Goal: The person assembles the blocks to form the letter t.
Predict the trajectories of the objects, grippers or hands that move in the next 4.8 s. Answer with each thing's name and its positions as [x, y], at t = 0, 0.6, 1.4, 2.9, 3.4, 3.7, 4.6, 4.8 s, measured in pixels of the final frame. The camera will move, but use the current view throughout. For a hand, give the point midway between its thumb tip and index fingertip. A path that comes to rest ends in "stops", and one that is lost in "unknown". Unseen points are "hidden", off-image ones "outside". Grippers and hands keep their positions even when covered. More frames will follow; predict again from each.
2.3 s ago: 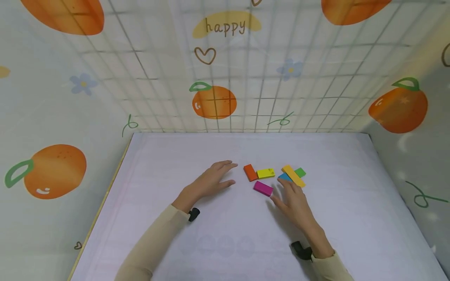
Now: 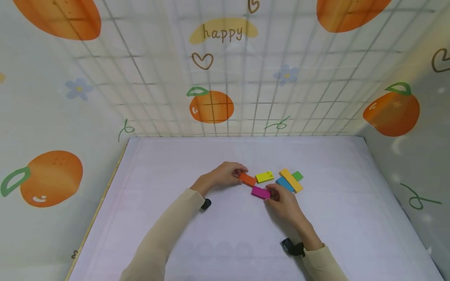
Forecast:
red-orange rectangular block: [247, 180] [236, 179] [216, 183] [209, 186] stops
magenta rectangular block: [261, 193] [261, 192] [255, 188] [249, 187] [235, 184] [231, 183] [226, 186] [226, 186]
left hand: [243, 177] [231, 178] [211, 182] [204, 186] stops
right hand: [264, 193] [264, 192] [258, 188] [251, 187] [239, 183] [234, 182] [229, 185] [228, 185]

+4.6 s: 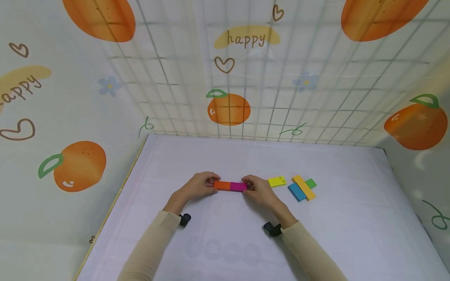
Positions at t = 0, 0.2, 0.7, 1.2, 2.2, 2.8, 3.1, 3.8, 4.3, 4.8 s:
bright yellow short block: [277, 181] [277, 181] [277, 181] [277, 181] [277, 181] [277, 181] [276, 181] [272, 180] [265, 175] [252, 171]
right hand: [241, 186] [241, 186] [241, 186] [249, 184] [276, 179] [277, 180] [276, 180] [271, 179] [264, 174] [252, 170]

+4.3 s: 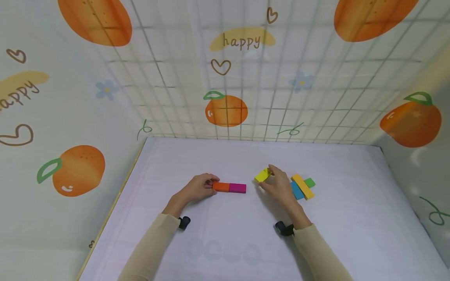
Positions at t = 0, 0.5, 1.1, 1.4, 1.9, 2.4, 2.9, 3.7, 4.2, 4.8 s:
bright yellow short block: [264, 175] [250, 172] [239, 171] [233, 173] [231, 173] stops
right hand: [262, 174] [250, 170] [238, 169] [232, 171] [230, 172] [229, 173] [228, 174] [235, 171] [250, 172] [268, 180]

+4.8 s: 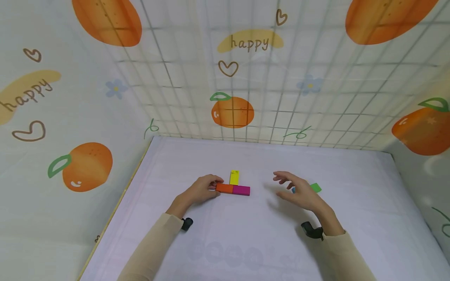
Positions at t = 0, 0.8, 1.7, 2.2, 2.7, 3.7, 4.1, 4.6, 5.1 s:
long golden-yellow block: [308, 191] [308, 191] [307, 192] [308, 191] [306, 189] [292, 188] [279, 192] [264, 196] [253, 199]
right hand: [273, 183] [303, 184] [305, 190] [305, 190] [303, 189] [287, 188] [275, 193] [260, 197] [249, 200]

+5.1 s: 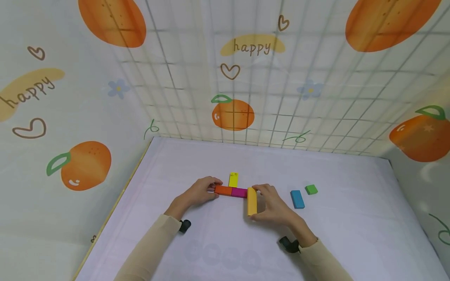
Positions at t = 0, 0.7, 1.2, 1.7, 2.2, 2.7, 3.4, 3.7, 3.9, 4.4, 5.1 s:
long golden-yellow block: [252, 201] [238, 203] [232, 206] stops
right hand: [248, 202] [235, 203] [230, 207] [228, 208] [227, 209] [228, 205] [243, 194] [253, 192] [262, 191] [284, 187] [308, 182]

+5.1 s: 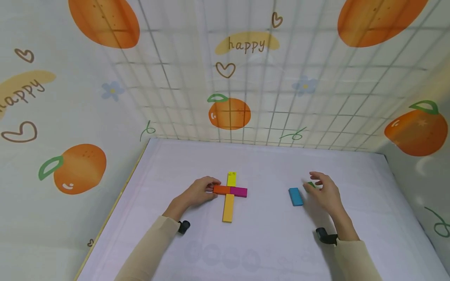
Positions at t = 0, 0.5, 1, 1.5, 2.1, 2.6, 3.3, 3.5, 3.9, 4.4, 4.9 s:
small green square block: [311, 185] [309, 186] [309, 186] [308, 186] [294, 191] [278, 200] [250, 214] [244, 219] [239, 223] [235, 227] [234, 229]
right hand: [306, 178] [308, 183] [308, 185] [306, 185] [292, 191] [276, 200] [248, 214] [241, 218] [236, 223] [233, 225] [231, 225]

